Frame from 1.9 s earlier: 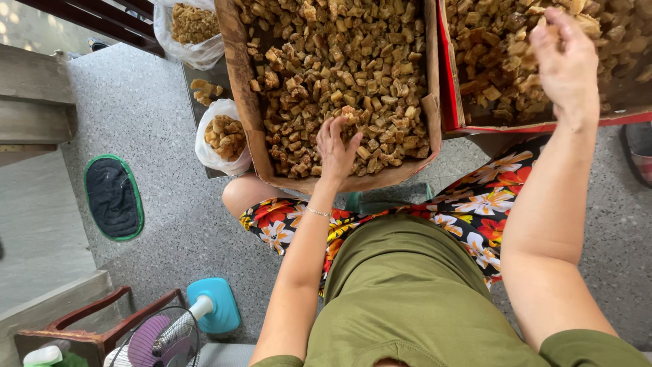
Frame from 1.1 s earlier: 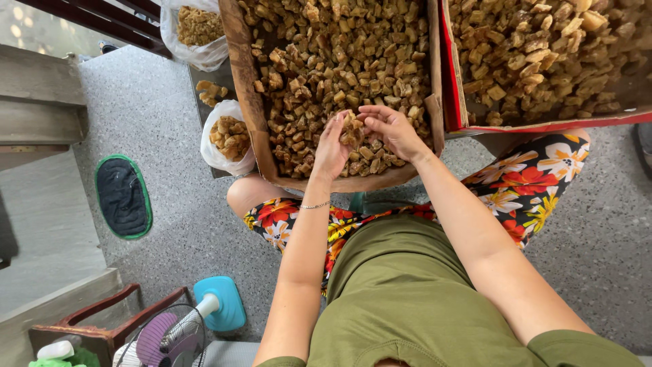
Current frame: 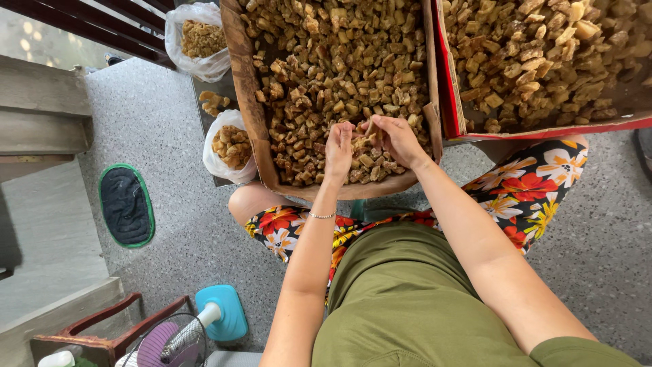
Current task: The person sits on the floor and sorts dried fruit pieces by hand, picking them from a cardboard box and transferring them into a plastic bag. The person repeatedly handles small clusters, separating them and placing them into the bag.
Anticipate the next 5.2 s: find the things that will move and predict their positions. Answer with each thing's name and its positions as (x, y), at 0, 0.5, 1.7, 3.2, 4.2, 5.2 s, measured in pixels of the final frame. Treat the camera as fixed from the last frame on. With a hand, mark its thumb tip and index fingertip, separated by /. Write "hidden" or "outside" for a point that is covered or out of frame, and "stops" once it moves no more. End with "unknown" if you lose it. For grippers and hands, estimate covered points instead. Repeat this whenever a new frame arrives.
cluster of golden-brown dried fruit pieces: (362, 136) (354, 124) (364, 127) (377, 131) (376, 135) (378, 138)
left hand: (346, 124)/(353, 129) (350, 130)/(344, 109) (350, 132)/(355, 116) (363, 126)/(365, 113) (371, 113)/(371, 120) (366, 120)/(372, 122)
right hand: (376, 121)/(366, 125) (368, 130)/(362, 124) (373, 126)/(367, 124) (378, 120)/(376, 136) (379, 115)/(370, 132) (384, 120)/(369, 139)

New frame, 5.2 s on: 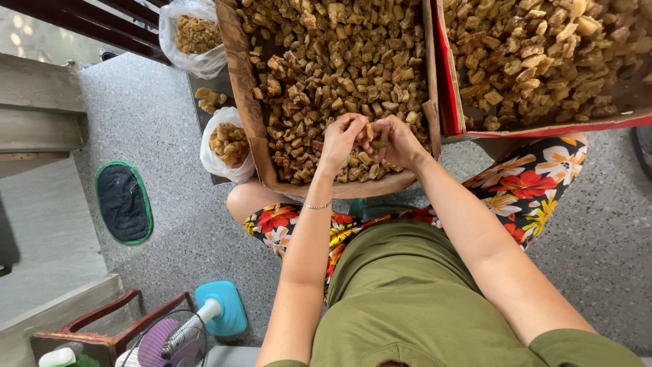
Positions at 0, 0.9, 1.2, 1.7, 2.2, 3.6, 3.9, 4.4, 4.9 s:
cluster of golden-brown dried fruit pieces: (376, 136) (382, 127) (385, 126) (521, 43) hidden hidden hidden hidden hidden
cluster of golden-brown dried fruit pieces: hidden hidden hidden hidden hidden (310, 100) (346, 128) (357, 132) (355, 135)
left hand: (363, 117)/(369, 119) (371, 120)/(370, 109) (337, 112)/(348, 106) (345, 132)/(344, 105) (349, 132)/(347, 118) (303, 99)/(305, 92) (330, 126)/(341, 119) (350, 138)/(350, 125) (345, 138)/(348, 123)
right hand: (381, 117)/(366, 136) (394, 101)/(369, 110) (392, 100)/(370, 104) (499, 42)/(501, 27) (357, 137)/(354, 120) (383, 111)/(370, 118) (363, 123)/(359, 116) (365, 122)/(363, 126) (367, 120)/(362, 123)

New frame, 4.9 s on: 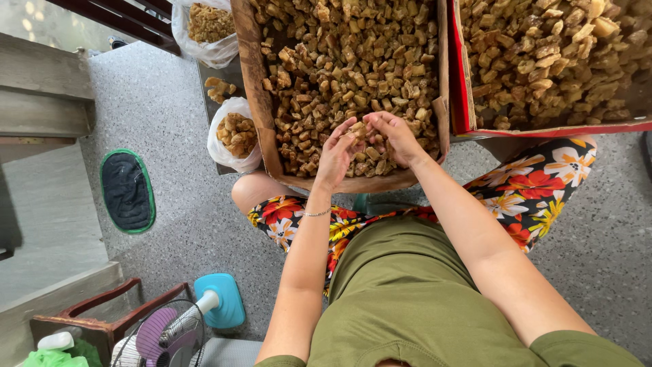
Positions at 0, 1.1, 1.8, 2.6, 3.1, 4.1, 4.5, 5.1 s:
cluster of golden-brown dried fruit pieces: (361, 131) (362, 130) (356, 128) (352, 129) (360, 130) (361, 128) (383, 130) (368, 133)
left hand: (351, 134)/(354, 118) (352, 137)/(352, 119) (338, 125)/(345, 115) (329, 124)/(344, 123) (350, 127)/(352, 119) (333, 123)/(339, 124) (361, 127)/(365, 113) (362, 136)/(359, 113)
right hand: (373, 117)/(367, 119) (378, 113)/(372, 120) (372, 125)/(370, 126) (371, 124)/(363, 124) (368, 123)/(364, 125) (380, 121)/(379, 117) (400, 98)/(372, 108) (373, 119)/(360, 121)

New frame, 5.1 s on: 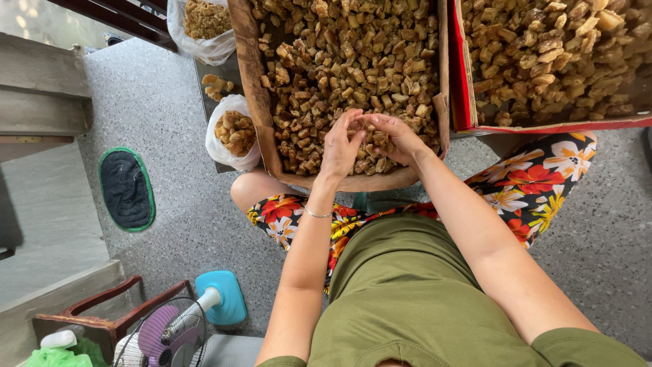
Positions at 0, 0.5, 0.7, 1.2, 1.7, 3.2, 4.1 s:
cluster of golden-brown dried fruit pieces: (369, 131) (377, 136) (381, 130) (385, 131) (446, 92) hidden hidden
left hand: (363, 133)/(360, 110) (369, 132)/(367, 119) (366, 124)/(362, 117) (371, 120)/(377, 102) (392, 172)/(366, 127) (388, 141)/(383, 127) (306, 128)/(314, 128)
right hand: (374, 116)/(360, 119) (376, 114)/(367, 122) (387, 106)/(373, 110) (402, 96)/(377, 103) (478, 58)/(450, 69) (426, 88)/(416, 87) (419, 88)/(410, 87)

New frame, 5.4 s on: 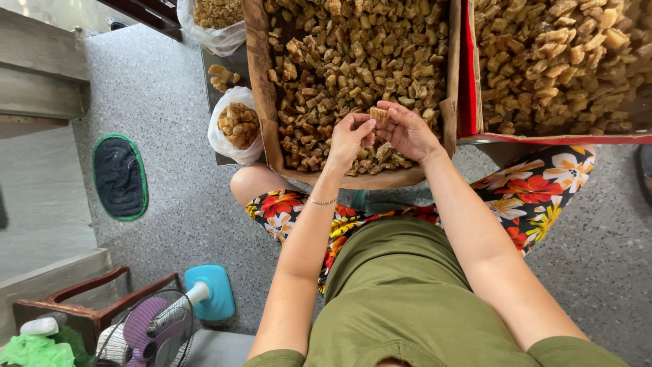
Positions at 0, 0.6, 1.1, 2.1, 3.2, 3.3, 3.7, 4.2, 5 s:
handful of golden-brown dried fruit pieces: (379, 116) (413, 113) (386, 121) (393, 122) (553, 44) hidden hidden hidden hidden
cluster of golden-brown dried fruit pieces: hidden hidden hidden hidden (347, 123) (348, 120) (351, 119) (357, 124) (361, 132)
left hand: (372, 119)/(372, 119) (370, 154)/(375, 142) (378, 132)/(381, 114) (355, 156)/(343, 132) (341, 132)/(336, 109) (344, 132)/(337, 107) (353, 131)/(344, 110) (354, 131)/(352, 118) (354, 128)/(355, 123)
right hand: (394, 109)/(381, 103) (422, 91)/(415, 93) (412, 92)/(390, 94) (406, 97)/(388, 97) (525, 27)/(527, 19) (513, 38)/(518, 28) (362, 121)/(364, 106) (374, 119)/(366, 117) (379, 120)/(371, 124)

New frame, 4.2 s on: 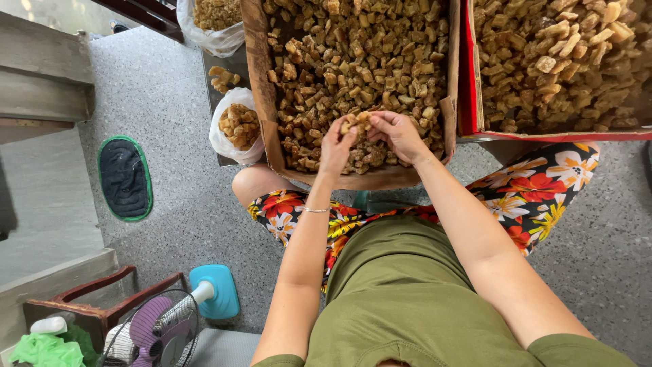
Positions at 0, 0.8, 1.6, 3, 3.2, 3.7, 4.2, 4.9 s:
cluster of golden-brown dried fruit pieces: (357, 123) (361, 131) (384, 130) (371, 120) (372, 121) (386, 126) (366, 125) (374, 133)
left hand: (354, 130)/(352, 118) (354, 127)/(355, 122) (370, 128)/(361, 109) (369, 128)/(361, 116) (367, 124)/(362, 117) (366, 125)/(372, 110) (358, 127)/(361, 114) (352, 128)/(362, 121)
right hand: (374, 118)/(366, 116) (379, 119)/(370, 123) (401, 101)/(376, 111) (375, 120)/(365, 115) (378, 117)/(369, 118) (406, 96)/(385, 106) (375, 125)/(368, 112) (385, 115)/(380, 114)

